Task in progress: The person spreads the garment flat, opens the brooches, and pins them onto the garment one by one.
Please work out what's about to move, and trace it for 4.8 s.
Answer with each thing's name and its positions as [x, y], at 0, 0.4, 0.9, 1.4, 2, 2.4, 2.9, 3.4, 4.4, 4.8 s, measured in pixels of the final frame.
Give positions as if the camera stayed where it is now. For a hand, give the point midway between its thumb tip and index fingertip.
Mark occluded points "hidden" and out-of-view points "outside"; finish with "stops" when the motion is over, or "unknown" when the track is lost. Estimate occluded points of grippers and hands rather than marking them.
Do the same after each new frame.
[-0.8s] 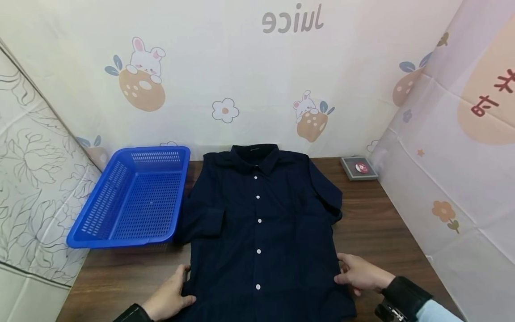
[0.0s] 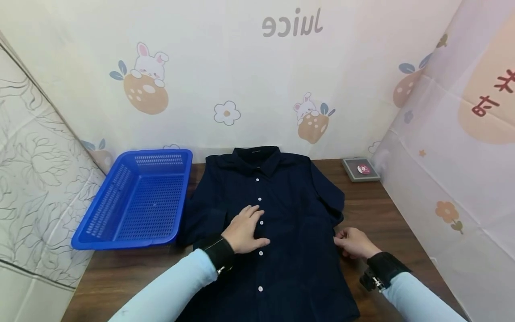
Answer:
left hand: [274, 228] [285, 225] stops
right hand: [344, 243] [343, 243] [347, 239] [355, 226] [382, 213] [400, 205] [435, 193] [410, 205] [386, 247] [349, 251]

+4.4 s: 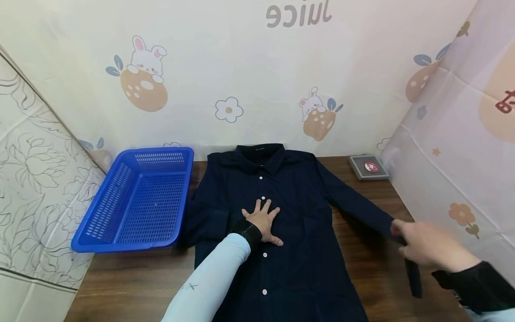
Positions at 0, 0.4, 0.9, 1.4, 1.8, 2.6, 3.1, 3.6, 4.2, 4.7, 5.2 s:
right hand: [397, 251] [357, 255] [358, 215] [359, 213] [346, 206] [299, 229] stops

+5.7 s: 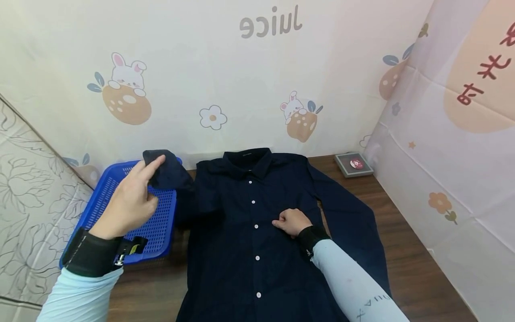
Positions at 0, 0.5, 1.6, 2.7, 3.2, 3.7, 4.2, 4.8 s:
left hand: [165, 176] [163, 178] outside [85, 223] [99, 220] [234, 212] stops
right hand: [286, 227] [284, 227] [272, 222] [268, 225] [268, 224] [292, 202] [298, 207] [298, 207]

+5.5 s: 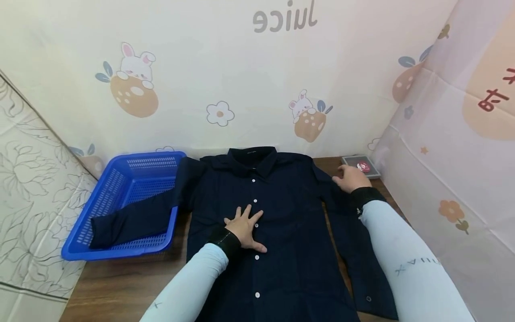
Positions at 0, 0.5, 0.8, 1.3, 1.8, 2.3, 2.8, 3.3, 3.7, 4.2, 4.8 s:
gray-framed clear brooch box: [362, 167] [358, 166] [357, 166] [357, 167] [357, 167] [353, 164] [330, 165] [294, 173] [264, 194] [255, 211] [254, 213]
round red brooch: [364, 166] [360, 167] [360, 167] [359, 167] [359, 167] [355, 164] [332, 163] [294, 171] [263, 190] [254, 206] [253, 208]
right hand: [343, 174] [366, 173] [366, 174] [361, 178] [363, 180] [363, 173] [346, 172] [317, 187] [293, 210] [284, 228] [281, 234]

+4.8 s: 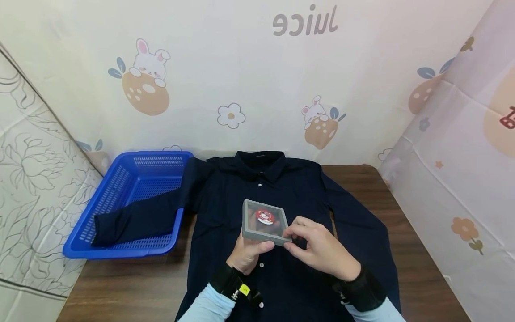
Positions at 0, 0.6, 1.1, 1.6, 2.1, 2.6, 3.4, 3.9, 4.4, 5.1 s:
gray-framed clear brooch box: [266, 223] [273, 220] [274, 221] [275, 221] [275, 219] [275, 221] [277, 223] stops
round red brooch: [266, 217] [273, 213] [274, 214] [275, 214] [276, 212] [277, 216] stops
left hand: [276, 225] [264, 220] [265, 224] [265, 227] [284, 237] [285, 240] [287, 246] [286, 246] [286, 243] [277, 235]

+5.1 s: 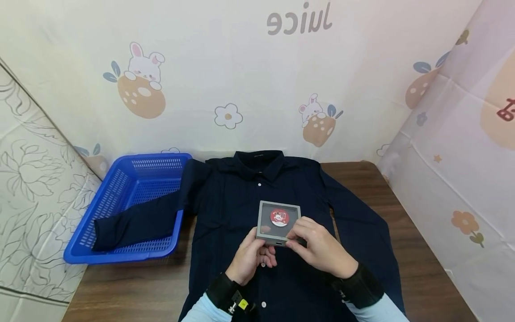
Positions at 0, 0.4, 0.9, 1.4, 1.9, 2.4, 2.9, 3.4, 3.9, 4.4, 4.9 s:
gray-framed clear brooch box: [278, 223] [277, 223] [281, 227] [281, 220] [283, 217] [282, 216] [280, 214] [279, 213] [280, 213] [272, 212] [260, 210]
round red brooch: [279, 217] [279, 218] [280, 222] [281, 218] [281, 221] [281, 221] [278, 219] [279, 219] [279, 220] [287, 213] [299, 211]
left hand: [276, 234] [274, 234] [276, 237] [277, 235] [278, 238] [275, 237] [273, 236] [274, 237] [275, 237] [268, 237] [256, 235]
right hand: [295, 245] [295, 245] [304, 221] [314, 192] [313, 185] [313, 187] [311, 199] [287, 223] [285, 223] [293, 216] [307, 212]

